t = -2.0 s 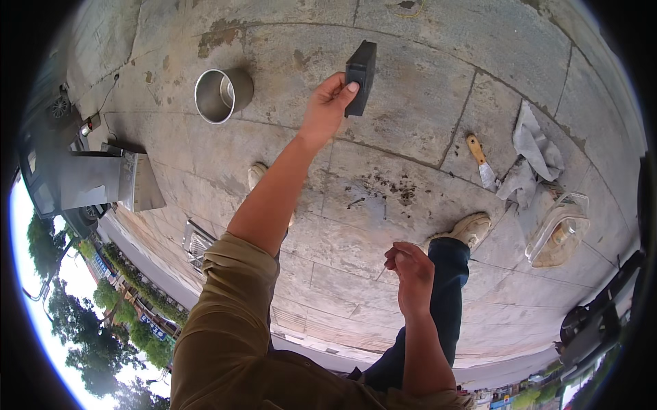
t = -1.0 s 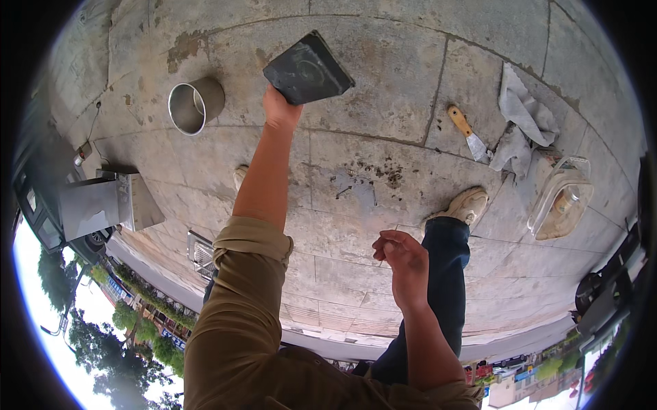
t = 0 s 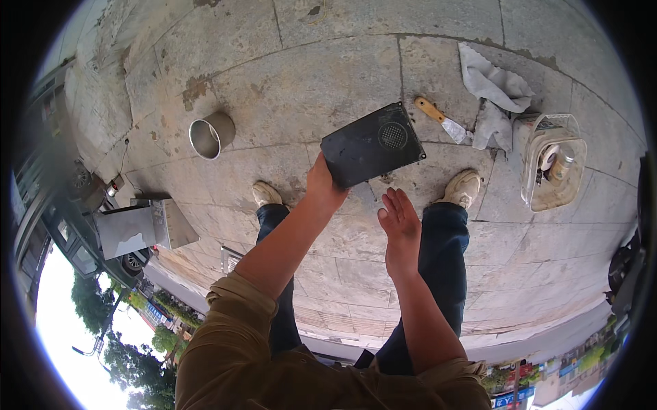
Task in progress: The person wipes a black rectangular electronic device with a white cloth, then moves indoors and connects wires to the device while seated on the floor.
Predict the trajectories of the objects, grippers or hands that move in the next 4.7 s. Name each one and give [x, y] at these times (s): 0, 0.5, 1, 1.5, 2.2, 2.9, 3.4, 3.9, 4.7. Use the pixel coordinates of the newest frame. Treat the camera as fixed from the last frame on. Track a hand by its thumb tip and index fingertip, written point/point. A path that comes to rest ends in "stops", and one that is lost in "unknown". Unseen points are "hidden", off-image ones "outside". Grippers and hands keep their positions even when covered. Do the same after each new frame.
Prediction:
black rectangular plastic casing: [373, 145] [488, 210] [481, 201] [400, 245] [378, 204] [362, 213] [357, 235] [384, 232] [373, 233]
white cloth rag: [493, 92] [493, 92] [497, 152] [434, 147] [300, 131] [312, 169] [334, 199] [351, 183] [297, 196]
left hand: [326, 151]/[338, 144] [482, 112]/[491, 87] [484, 177]/[472, 170] [436, 198]/[433, 165] [263, 110]/[279, 100] [295, 163]/[306, 152] [299, 177]/[308, 167] [369, 241]/[372, 202] [297, 204]/[285, 183]
right hand: [380, 213]/[396, 190] [483, 217]/[487, 211] [489, 214]/[484, 206] [427, 214]/[414, 202] [421, 214]/[405, 207] [410, 220]/[390, 213] [348, 261]/[370, 195] [421, 233]/[382, 208] [422, 243]/[362, 205]

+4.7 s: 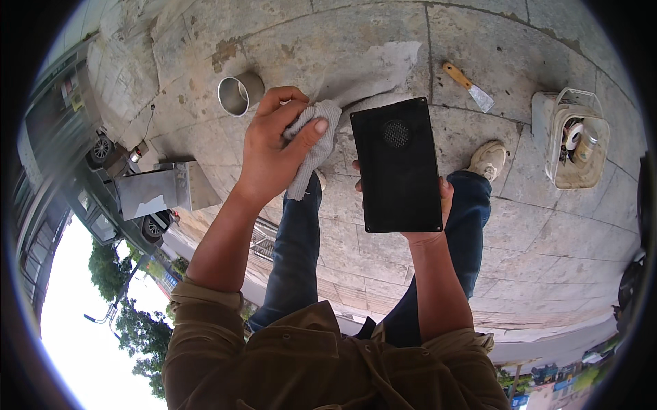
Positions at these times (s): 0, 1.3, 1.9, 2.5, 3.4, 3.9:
black rectangular plastic casing: [397, 166] [394, 165] [395, 176] [389, 183] [402, 172] [373, 164]
white cloth rag: [323, 123] [349, 103] [374, 111] [357, 95] [364, 128] [310, 81]
left hand: [323, 125]/[313, 107] [337, 121]/[328, 117] [378, 153]/[386, 135] [379, 170]/[403, 160] [368, 235]/[389, 221] [284, 107]/[308, 79]
right hand: [447, 178]/[387, 140] [434, 176]/[389, 152] [431, 173]/[394, 156] [422, 164]/[395, 151] [419, 176]/[389, 165] [419, 151]/[363, 137]

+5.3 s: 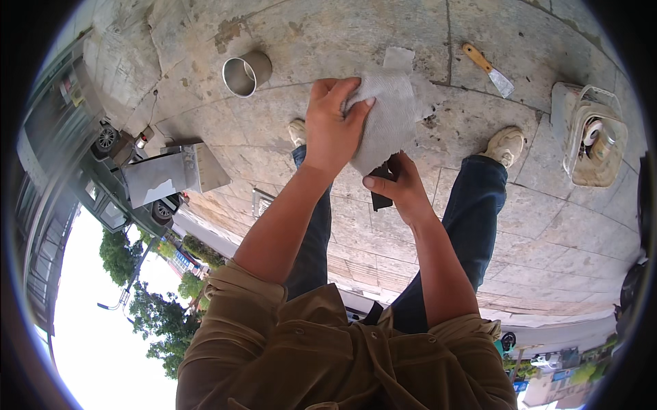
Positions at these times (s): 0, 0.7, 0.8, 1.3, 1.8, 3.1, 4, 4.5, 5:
black rectangular plastic casing: [383, 179] [383, 153] [385, 153] [396, 165] [398, 159] [395, 154] [397, 155] [404, 149] [359, 164]
white cloth rag: [385, 113] [375, 76] [373, 86] [313, 56] [346, 63] [352, 86] [371, 121] [326, 152] [317, 158]
left hand: [365, 103]/[356, 84] [378, 179]/[398, 159] [377, 185]/[399, 165] [283, 87]/[289, 52] [336, 78]/[332, 66] [322, 113]/[338, 82] [357, 164]/[372, 157] [301, 171]/[321, 158] [304, 164]/[309, 140]
right hand: [368, 182]/[375, 142] [394, 180]/[384, 152] [393, 190]/[383, 159] [435, 186]/[378, 137] [434, 175]/[381, 139] [441, 147]/[386, 124] [430, 152]/[402, 138] [440, 157]/[409, 141] [364, 193]/[362, 137]

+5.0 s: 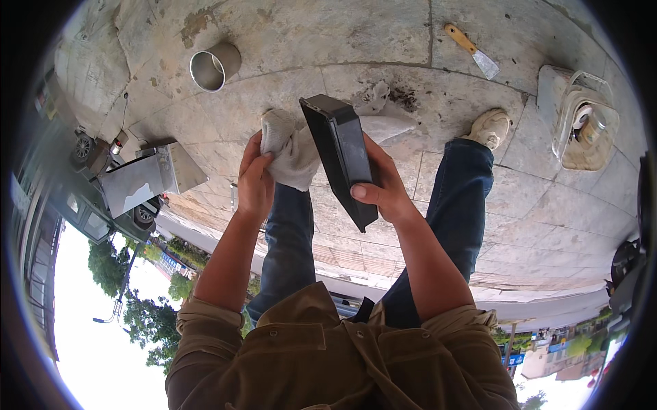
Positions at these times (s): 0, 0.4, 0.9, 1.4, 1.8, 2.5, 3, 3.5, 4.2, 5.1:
black rectangular plastic casing: [340, 159] [300, 165] [351, 178] [347, 177] [406, 126] [442, 141] [414, 144] [427, 153] [415, 152] [421, 154]
white cloth rag: [293, 152] [352, 115] [323, 140] [277, 193] [182, 23] [349, 29] [349, 29] [349, 29] hidden hidden
left hand: [279, 160]/[283, 133] [272, 157]/[262, 129] [305, 210]/[308, 163] [251, 196]/[268, 174] [89, 77]/[104, 45] [340, 113]/[340, 110] [395, 125]/[413, 130] [376, 111]/[375, 107] [351, 89]/[352, 90] [367, 96]/[369, 95]
right hand: [348, 193]/[341, 127] [342, 200]/[322, 152] [356, 166]/[337, 158] [366, 156]/[340, 159] [431, 140]/[418, 136] [439, 155]/[447, 147] [405, 158]/[417, 148] [423, 154]/[427, 148] [414, 153]/[420, 150] [418, 157]/[423, 150]

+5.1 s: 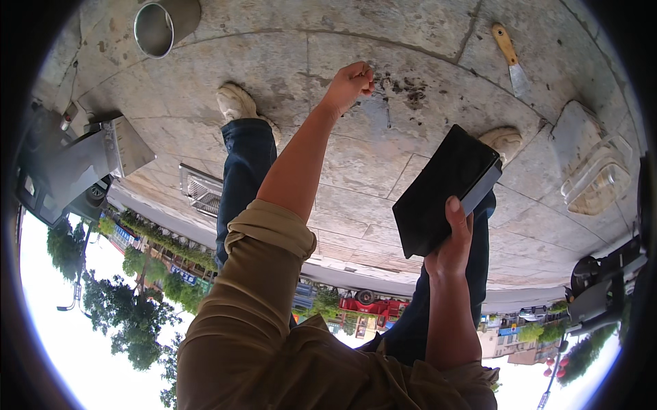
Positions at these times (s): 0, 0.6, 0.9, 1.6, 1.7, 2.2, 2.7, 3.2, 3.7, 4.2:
black rectangular plastic casing: [448, 190] [461, 192] [460, 191] [466, 193] [469, 193] [466, 192] [468, 193] [463, 192] [468, 193] [471, 194]
small metal screws: [370, 78] [374, 83] [374, 78] [394, 87] [395, 87] [391, 79] [383, 67] [370, 46] [399, 74] hidden
left hand: [366, 82]/[369, 81] [374, 85]/[372, 87] [372, 71]/[371, 73] [408, 87]/[399, 87] [403, 89]/[397, 90] [382, 86]/[379, 89] [397, 86]/[395, 84] [361, 39]/[371, 43] [407, 78]/[402, 75] [419, 86]/[419, 84]
right hand: [450, 200]/[445, 180] [470, 199]/[463, 180] [470, 198]/[462, 179] [475, 200]/[466, 183] [477, 200]/[468, 182] [475, 199]/[467, 181] [478, 201]/[469, 182] [473, 198]/[465, 184] [481, 202]/[471, 183] [485, 205]/[473, 184]

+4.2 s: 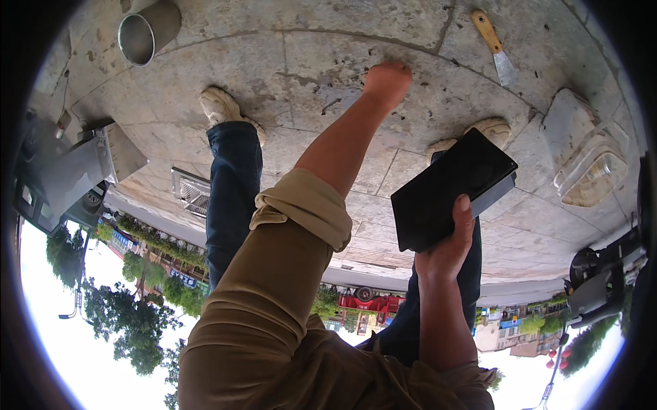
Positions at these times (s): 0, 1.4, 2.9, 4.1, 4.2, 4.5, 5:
black rectangular plastic casing: [452, 189] [515, 338] hidden hidden hidden hidden hidden
left hand: [400, 79]/[400, 78] [200, 344]/[222, 350] unknown
right hand: [466, 199]/[454, 178] [516, 361]/[517, 316] unknown

